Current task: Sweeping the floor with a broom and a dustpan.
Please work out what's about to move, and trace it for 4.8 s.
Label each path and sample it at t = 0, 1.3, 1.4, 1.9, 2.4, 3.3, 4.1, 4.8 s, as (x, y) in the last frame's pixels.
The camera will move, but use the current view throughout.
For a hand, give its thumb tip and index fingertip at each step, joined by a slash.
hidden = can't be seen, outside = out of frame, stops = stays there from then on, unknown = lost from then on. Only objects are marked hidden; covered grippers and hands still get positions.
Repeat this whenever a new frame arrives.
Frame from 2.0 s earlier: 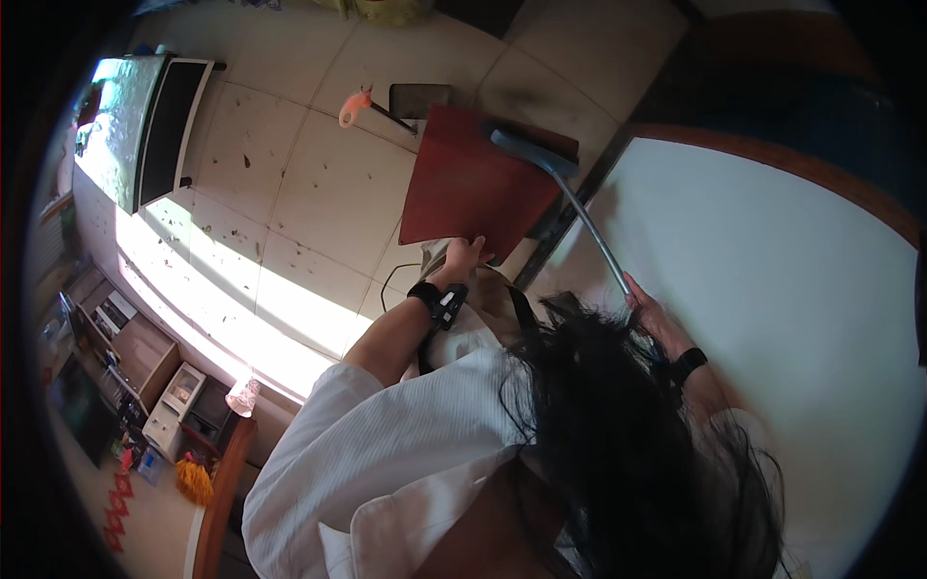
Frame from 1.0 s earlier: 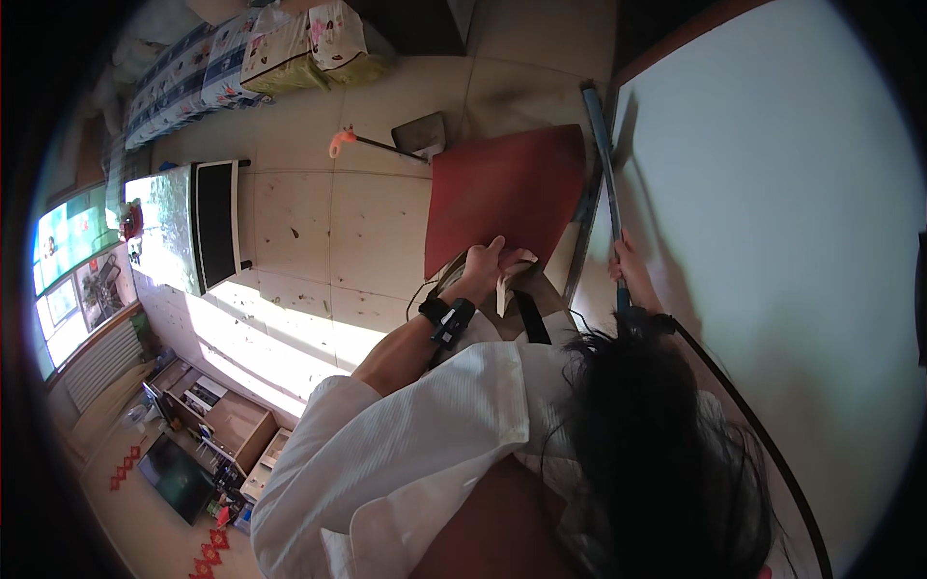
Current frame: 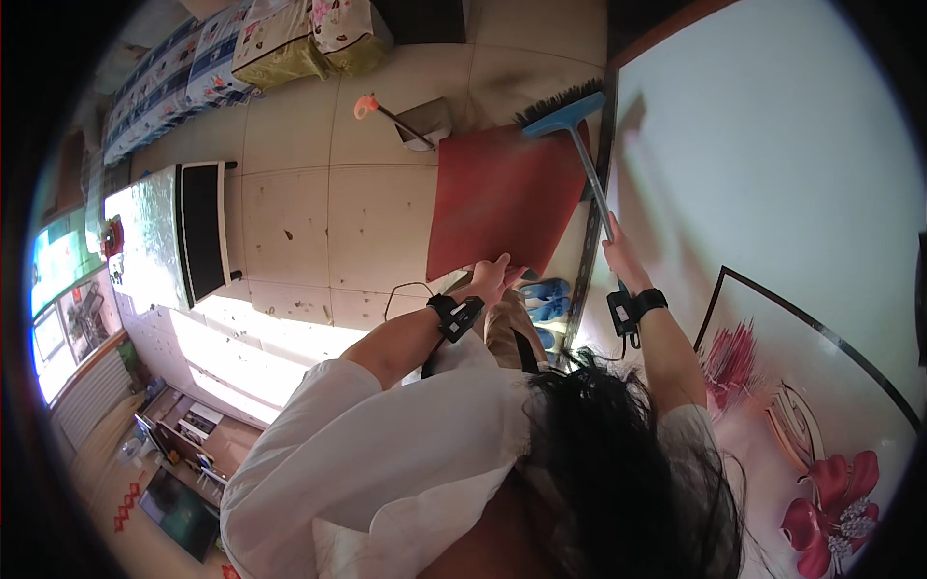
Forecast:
red floor mat: (504, 198) (512, 188) (503, 190) (502, 189) (498, 188) (515, 176) stops
blue broom with metal handle: (589, 171) (579, 149) (572, 151) (565, 151) (569, 153) (595, 138) (591, 126) (553, 134)
left hand: (508, 251)/(514, 260) (517, 247)/(520, 257) (517, 241)/(520, 252) (514, 243)/(517, 252) (511, 246)/(513, 258) (519, 230)/(518, 229) (532, 212)/(535, 223) (532, 216)/(533, 225)
right hand: (608, 243)/(616, 215) (601, 218)/(601, 189) (596, 213)/(597, 183) (590, 240)/(593, 205) (590, 239)/(590, 208) (621, 192)/(617, 165) (624, 183)/(616, 154) (601, 181)/(586, 152)

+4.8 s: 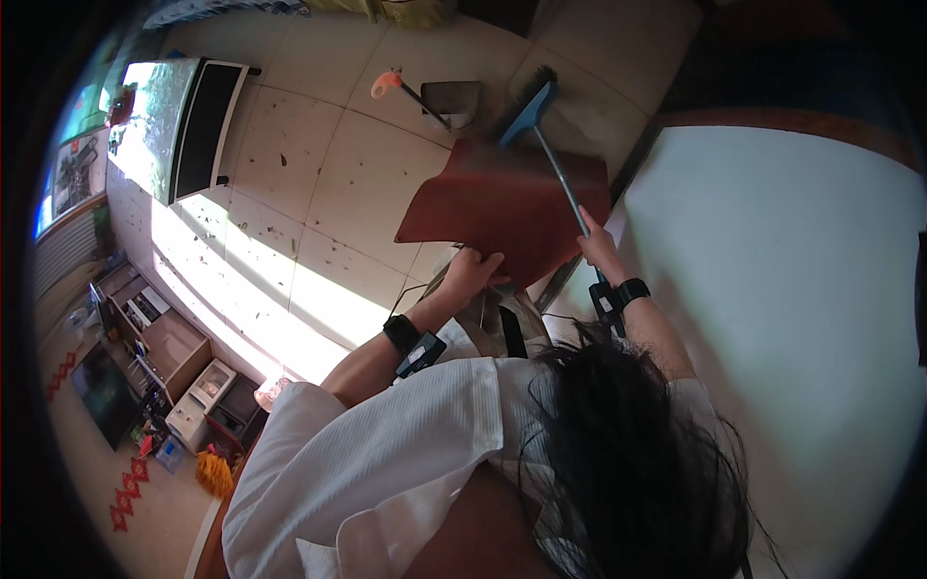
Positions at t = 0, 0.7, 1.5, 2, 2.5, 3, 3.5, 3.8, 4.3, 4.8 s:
red floor mat: (504, 206) (504, 202) (511, 199) (507, 198) (505, 196) (521, 186) (517, 186) (523, 187) (511, 183) (507, 183)
blue broom with metal handle: (561, 175) (578, 172) (612, 176) (620, 188) (626, 189) (636, 208) (607, 213) (612, 207) (594, 212) (590, 198)
left hand: (500, 256)/(498, 262) (500, 256)/(494, 268) (501, 248)/(498, 258) (495, 244)/(492, 256) (491, 241)/(489, 253) (516, 220)/(516, 228) (514, 218)/(518, 228) (521, 221)/(522, 230) (514, 212)/(511, 225) (507, 217)/(502, 229)
right hand: (585, 241)/(585, 205) (593, 246)/(596, 215) (613, 251)/(622, 220) (623, 253)/(630, 225) (619, 273)/(630, 241) (619, 311)/(640, 279) (611, 311)/(626, 276) (606, 315)/(625, 283) (603, 309)/(615, 274) (610, 300)/(617, 261)

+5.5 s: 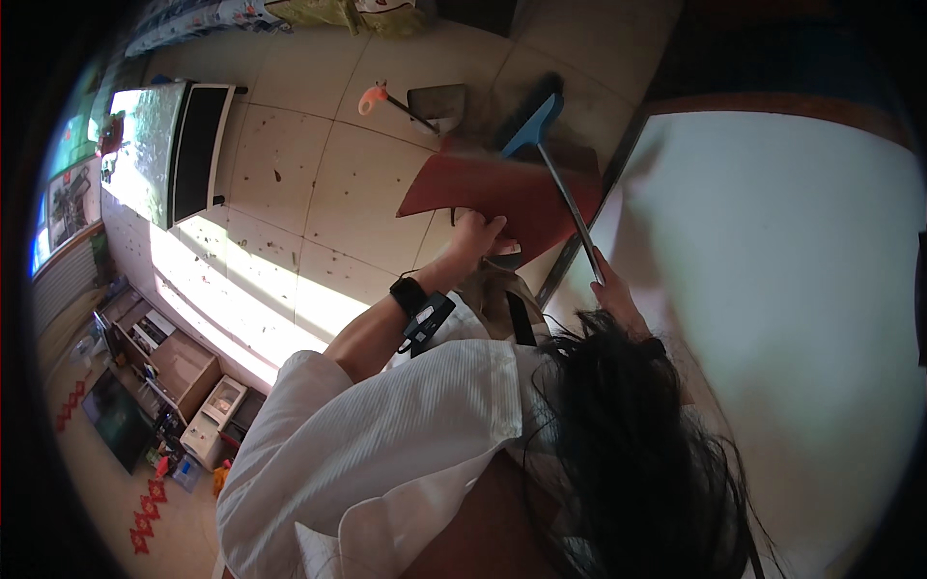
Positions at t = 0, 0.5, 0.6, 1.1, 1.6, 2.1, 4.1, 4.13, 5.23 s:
blue broom with metal handle: (568, 195) (561, 182) (567, 167) (577, 166) (593, 195) (594, 193) (605, 192) (606, 188) (563, 197)
left hand: (506, 218)/(501, 232) (490, 215)/(485, 228) (487, 224)/(480, 235) (490, 225)/(485, 228) (495, 222)/(489, 232) (489, 218)/(485, 224) (492, 225)/(490, 238) (490, 225)/(489, 239) (490, 246)/(483, 259)
right hand: (598, 279)/(600, 245) (590, 248)/(590, 213) (590, 246)/(591, 209) (595, 249)/(599, 217) (608, 270)/(612, 239) (605, 265)/(613, 236) (600, 246)/(609, 224) (601, 248)/(610, 226) (584, 275)/(589, 247)

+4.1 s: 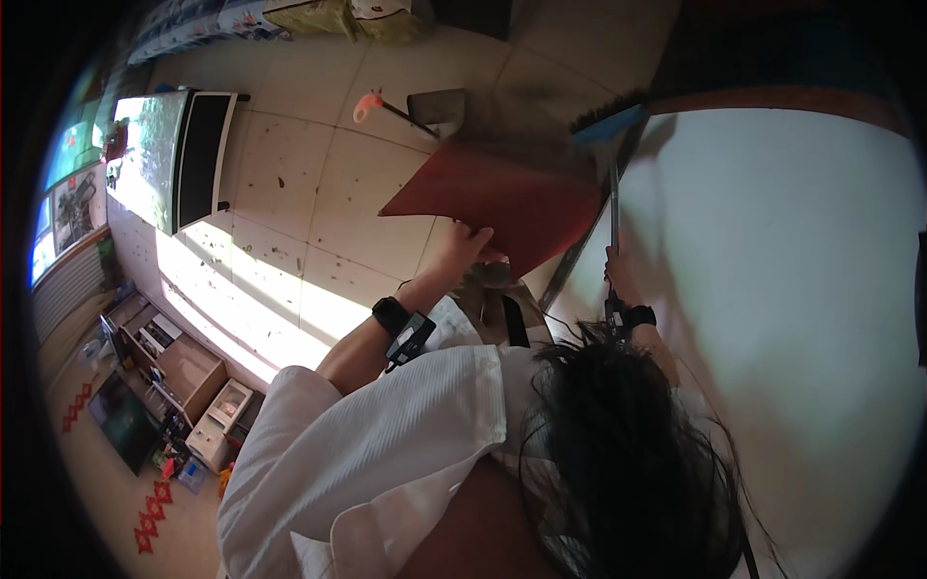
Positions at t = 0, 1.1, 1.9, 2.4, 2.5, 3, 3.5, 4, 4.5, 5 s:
red floor mat: (498, 194) (498, 205) (498, 208) (487, 210) (488, 213) (485, 205) (491, 203) (483, 198) (497, 196) (489, 197)
blue broom with metal handle: (614, 194) (570, 202) (559, 215) (541, 209) (551, 200) (561, 214) (578, 224) (589, 209) (595, 215) (567, 216)
left hand: (494, 229)/(492, 243) (494, 250)/(487, 263) (498, 248)/(493, 253) (488, 252)/(483, 263) (491, 257)/(487, 271) (487, 248)/(485, 253) (491, 241)/(489, 246) (483, 242)/(481, 246) (488, 240)/(483, 246) (489, 236)/(488, 249)
right hand: (608, 255)/(618, 233) (590, 282)/(595, 254) (584, 299)/(590, 271) (573, 308)/(579, 277) (576, 310)/(583, 279) (586, 324)/(594, 294) (596, 327)/(605, 299) (597, 319)/(609, 289) (598, 309)/(611, 282) (589, 305)/(600, 275)

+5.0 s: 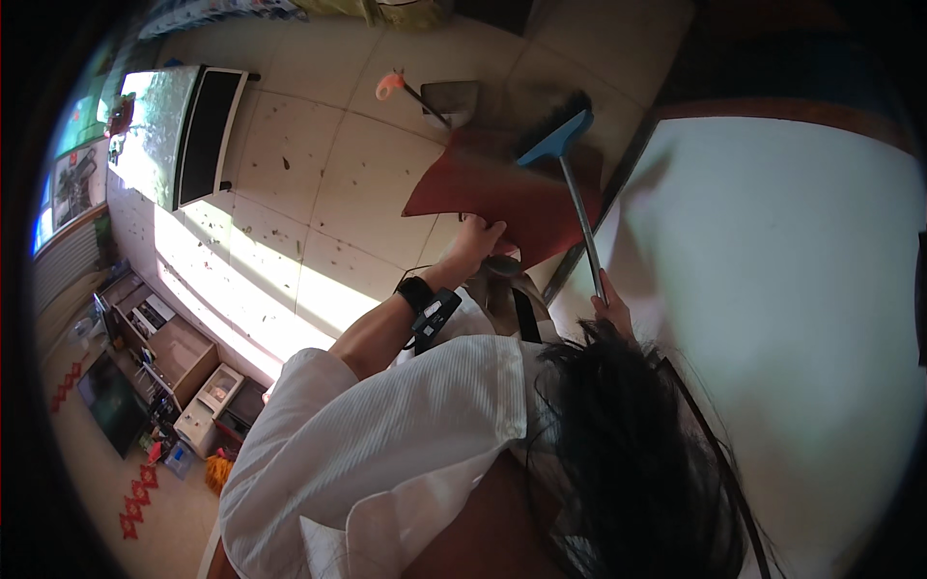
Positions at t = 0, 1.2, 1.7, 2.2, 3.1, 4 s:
blue broom with metal handle: (579, 208) (563, 228) (580, 215) (599, 201) (596, 237) (620, 239)
left hand: (503, 224)/(501, 237) (488, 238)/(487, 251) (493, 234)/(494, 244) (492, 233)/(494, 239) (495, 242)/(491, 248) (498, 225)/(497, 235)
right hand: (598, 298)/(610, 269) (613, 257)/(601, 253) (600, 241)/(598, 242) (603, 214)/(601, 221) (661, 295)/(652, 272) (644, 284)/(642, 268)

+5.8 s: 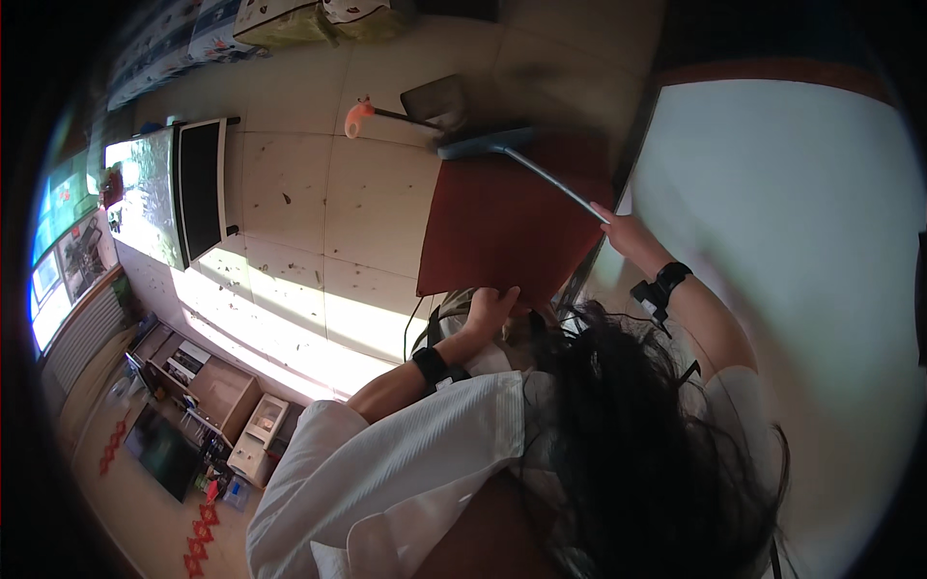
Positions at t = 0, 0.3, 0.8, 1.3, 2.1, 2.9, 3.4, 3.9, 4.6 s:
red floor mat: (511, 214) (511, 211) (502, 196) (543, 179) (522, 227) (504, 229) (515, 259) (512, 250) (512, 250)
blue broom with metal handle: (558, 184) (615, 179) (613, 233) (601, 319) (525, 369) (502, 390) (495, 413) (502, 400) (432, 298)
left hand: (516, 286)/(518, 296) (513, 283)/(516, 295) (487, 250)/(492, 252) (503, 238)/(515, 234) (485, 361)/(491, 356) (485, 356)/(490, 362) (517, 411)/(524, 406) (335, 302)/(341, 295) (288, 262)/(299, 257)
right hand: (608, 228)/(596, 204) (637, 223)/(636, 202) (617, 285)/(622, 267) (568, 378)/(581, 363) (505, 401)/(510, 393) (478, 426)/(484, 416) (474, 439)/(477, 432) (467, 437)/(466, 434) (424, 319)/(426, 318)

